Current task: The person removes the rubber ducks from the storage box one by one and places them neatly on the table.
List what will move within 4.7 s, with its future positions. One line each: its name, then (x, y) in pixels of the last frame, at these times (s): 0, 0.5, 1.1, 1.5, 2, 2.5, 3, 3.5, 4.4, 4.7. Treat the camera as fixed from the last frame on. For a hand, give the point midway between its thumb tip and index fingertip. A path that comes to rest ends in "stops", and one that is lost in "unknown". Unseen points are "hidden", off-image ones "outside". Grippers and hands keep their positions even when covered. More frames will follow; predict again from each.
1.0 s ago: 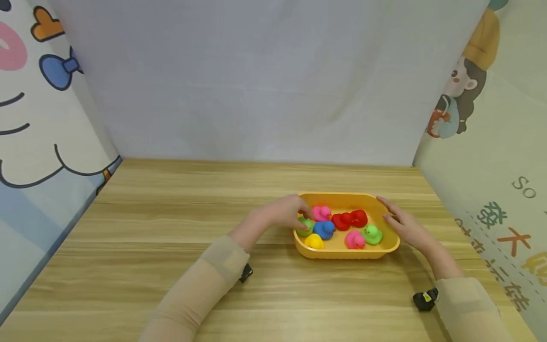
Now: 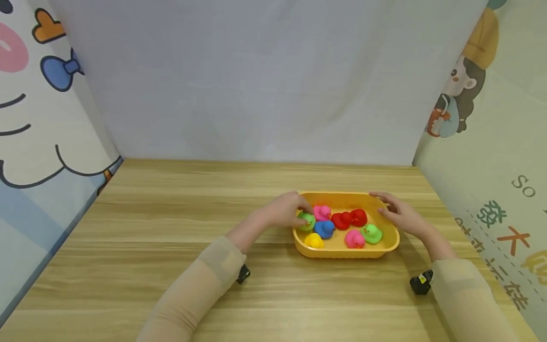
green rubber duck: (307, 221) (304, 215) (291, 199) (279, 187) (270, 177) (266, 180) (265, 185) stops
left hand: (305, 217) (302, 210) (289, 196) (276, 185) (268, 177) (265, 179) (265, 183) (266, 184) (265, 178) (265, 177)

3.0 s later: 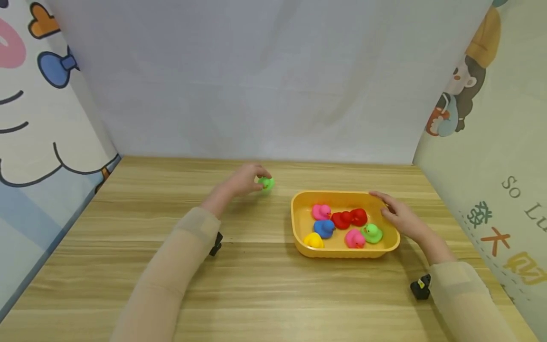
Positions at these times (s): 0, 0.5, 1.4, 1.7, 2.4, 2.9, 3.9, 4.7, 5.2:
left hand: (265, 181) (266, 182) (265, 177) (265, 175) (273, 180) (285, 191) (310, 221) (311, 235) (311, 236)

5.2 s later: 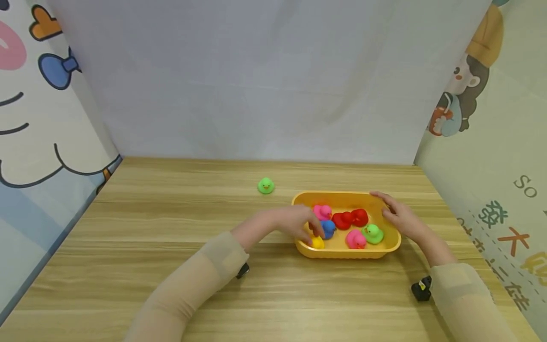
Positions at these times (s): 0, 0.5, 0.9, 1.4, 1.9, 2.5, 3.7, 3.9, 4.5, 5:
yellow rubber duck: (317, 242) (317, 244) (317, 243) (317, 241) (317, 236) (313, 225) (286, 208) (282, 202) (266, 192) (256, 182)
left hand: (312, 237) (312, 240) (312, 240) (313, 236) (313, 229) (309, 219) (284, 204) (279, 201) (265, 192) (254, 184)

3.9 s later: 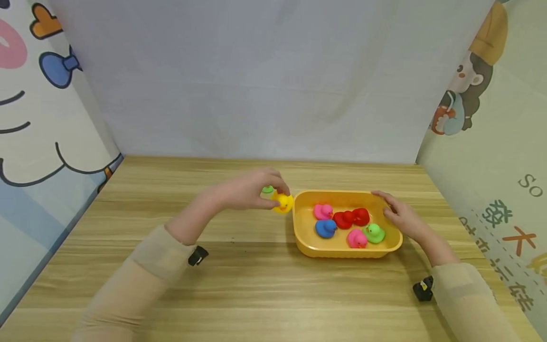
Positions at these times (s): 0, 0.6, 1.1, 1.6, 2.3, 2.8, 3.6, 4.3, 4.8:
yellow rubber duck: (283, 202) (269, 191) (259, 181) (253, 177) (252, 176) (250, 180) stops
left hand: (280, 200) (266, 192) (256, 183) (250, 179) (249, 178) (248, 179) (249, 180) (249, 179) (248, 176)

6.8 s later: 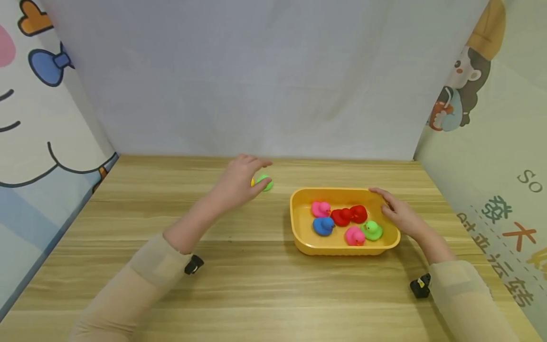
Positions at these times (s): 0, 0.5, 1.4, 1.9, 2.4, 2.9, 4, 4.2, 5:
left hand: (269, 173) (282, 181) (307, 206) (315, 212) (320, 214) (325, 218) (325, 222) (325, 222) (322, 215)

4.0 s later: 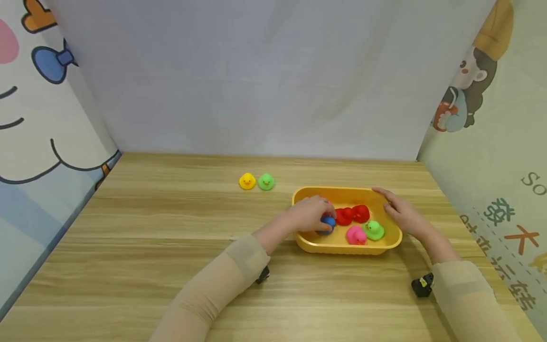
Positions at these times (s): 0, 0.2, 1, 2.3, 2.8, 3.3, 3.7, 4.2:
blue rubber duck: (327, 223) (327, 224) (324, 218) (313, 210) (306, 204) (294, 200) (284, 190) (269, 181)
left hand: (327, 222) (327, 222) (323, 215) (314, 206) (306, 201) (293, 197) (281, 189) (266, 181)

